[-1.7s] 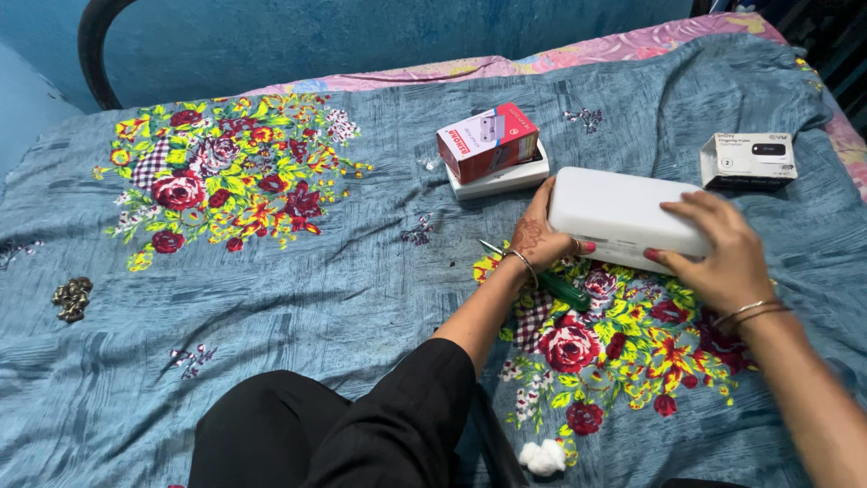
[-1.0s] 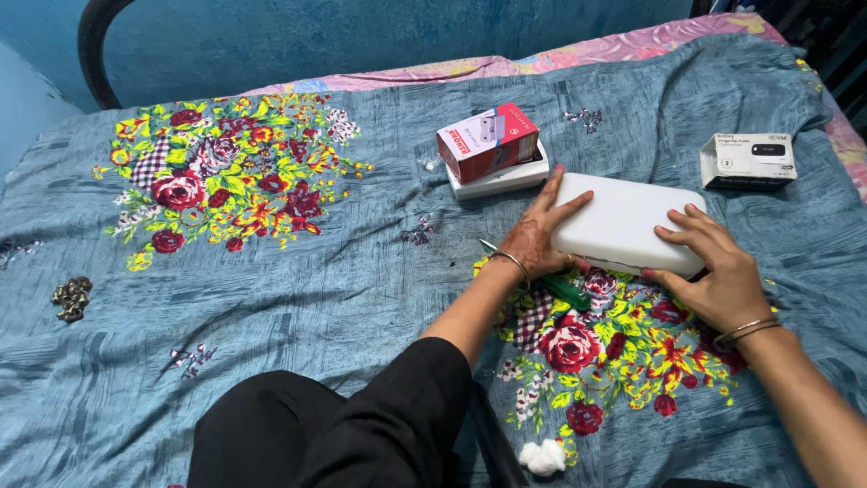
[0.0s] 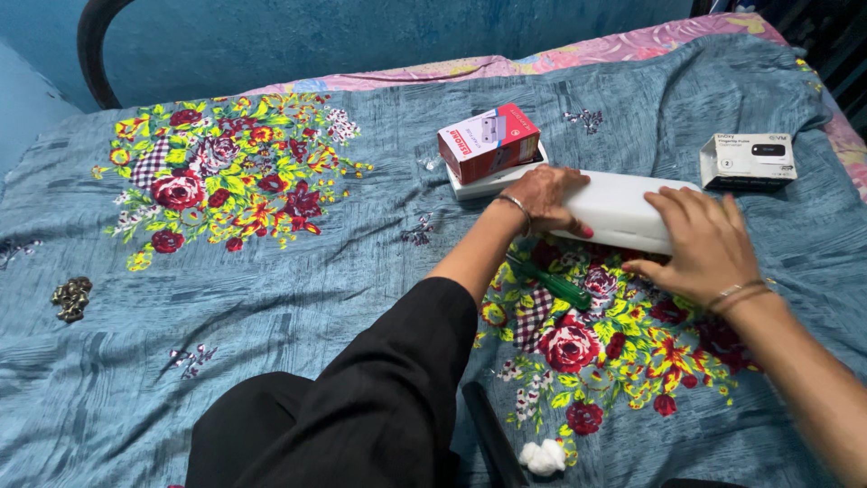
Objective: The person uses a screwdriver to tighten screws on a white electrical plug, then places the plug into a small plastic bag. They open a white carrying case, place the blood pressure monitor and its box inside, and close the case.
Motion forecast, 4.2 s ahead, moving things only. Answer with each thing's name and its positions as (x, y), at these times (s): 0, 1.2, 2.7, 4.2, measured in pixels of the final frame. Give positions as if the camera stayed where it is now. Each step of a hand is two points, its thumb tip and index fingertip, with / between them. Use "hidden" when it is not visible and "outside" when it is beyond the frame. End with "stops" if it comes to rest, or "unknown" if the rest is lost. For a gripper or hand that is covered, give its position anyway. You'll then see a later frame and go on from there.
white blood pressure monitor: (496, 179) (496, 179) (507, 161) (511, 191)
left hand: (585, 237)/(583, 179) (581, 240)/(606, 192) (496, 190)/(470, 132) (503, 210)/(472, 188)
right hand: (634, 261)/(654, 198) (614, 278)/(637, 203) (614, 275)/(638, 204) (578, 210)/(597, 173)

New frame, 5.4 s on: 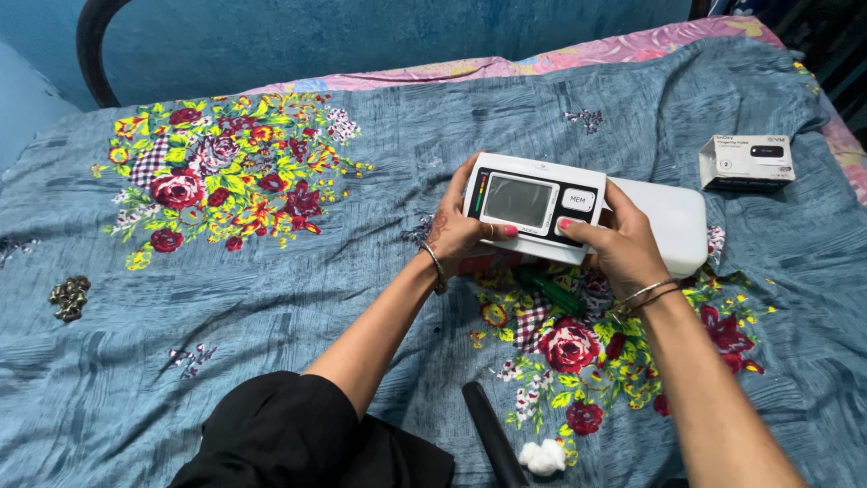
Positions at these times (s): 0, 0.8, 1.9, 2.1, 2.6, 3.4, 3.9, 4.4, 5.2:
red and white fuse box: (485, 262) (485, 262) (485, 262) (485, 262) (485, 262) (502, 236) (494, 222) (595, 153) (643, 212)
white blood pressure monitor: (534, 206) (531, 211) (525, 216) (526, 216) (529, 217) (633, 193) (630, 198) (631, 191) (631, 191)
left hand: (514, 233)/(483, 153) (512, 237)/(478, 167) (512, 216)/(474, 170) (501, 202)/(480, 166) (510, 212)/(484, 169) (487, 270)/(481, 213) (475, 248)/(483, 193) (566, 200)/(576, 113) (609, 249)/(614, 159)
right hand: (565, 225)/(573, 180) (574, 201)/(571, 177) (549, 227)/(568, 187) (553, 236)/(568, 192) (555, 235)/(569, 202) (670, 195)/(678, 191) (668, 214)/(693, 219) (688, 168)/(686, 160) (643, 237)/(689, 192)

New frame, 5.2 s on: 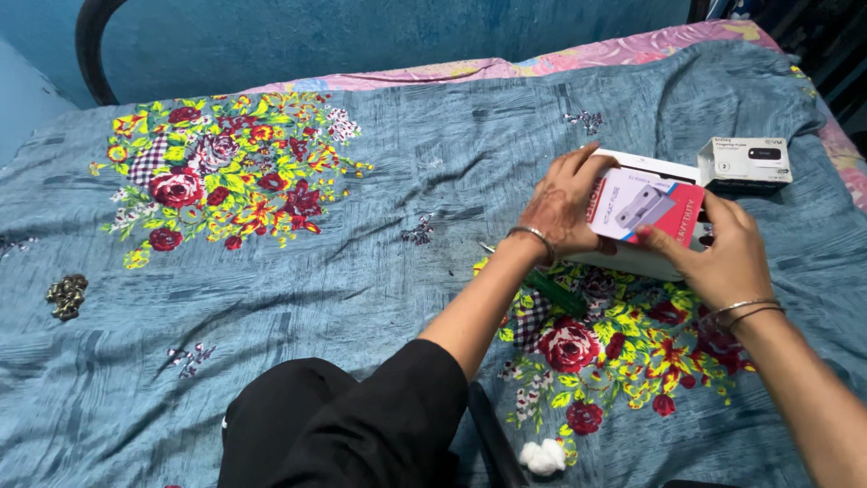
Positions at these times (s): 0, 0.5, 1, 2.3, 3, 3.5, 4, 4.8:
red and white fuse box: (645, 211) (528, 153) (562, 182) (599, 187) (600, 192) stops
white blood pressure monitor: (645, 165) (631, 196) (673, 204) (675, 225) stops
small white oximeter box: (745, 165) (745, 165) (745, 165) (741, 156) (729, 129) (667, 185) stops
green-handled screwdriver: (547, 289) (547, 289) (547, 289) (547, 289) (547, 289) (547, 289) (534, 282) (540, 256)
left hand: (610, 248)/(615, 159) (558, 184)/(485, 165) (589, 194)/(518, 186) (604, 234)/(606, 203) (586, 233)/(600, 204) (505, 209)/(523, 193) (514, 292)/(526, 267) (544, 269)/(530, 258)
right hand: (642, 237)/(689, 192) (626, 244)/(667, 146) (633, 231)/(741, 215) (719, 163)/(766, 153) (736, 165)/(770, 93) (661, 216)/(685, 119) (554, 308)/(555, 283) (617, 296)/(624, 268)

